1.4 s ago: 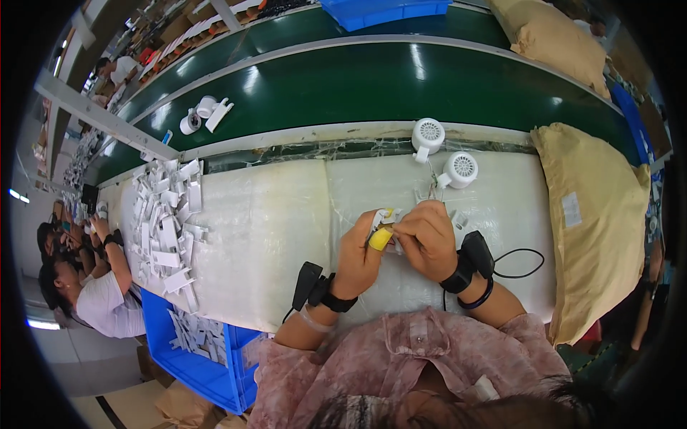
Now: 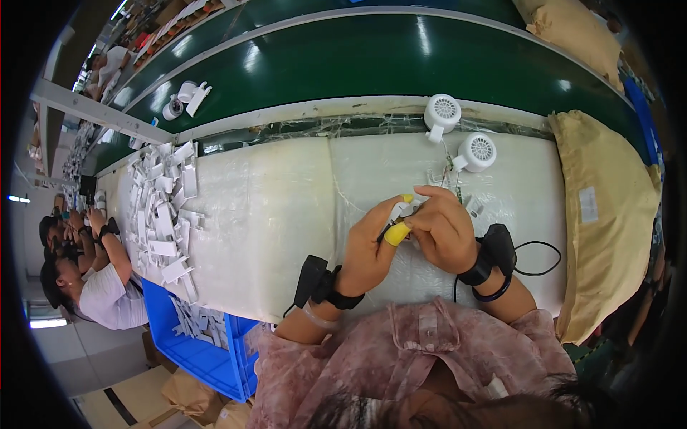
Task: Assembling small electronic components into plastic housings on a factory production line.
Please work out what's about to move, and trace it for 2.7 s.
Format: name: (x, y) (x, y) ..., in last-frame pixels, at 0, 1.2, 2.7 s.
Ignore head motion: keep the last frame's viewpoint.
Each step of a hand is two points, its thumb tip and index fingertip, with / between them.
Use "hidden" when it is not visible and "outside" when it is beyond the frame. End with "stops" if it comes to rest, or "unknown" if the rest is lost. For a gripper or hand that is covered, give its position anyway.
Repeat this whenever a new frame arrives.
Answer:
left hand: (397, 229)/(401, 201) (406, 235)/(404, 199) (391, 215)/(395, 190)
right hand: (409, 226)/(412, 222) (416, 237)/(413, 229) (400, 221)/(400, 211)

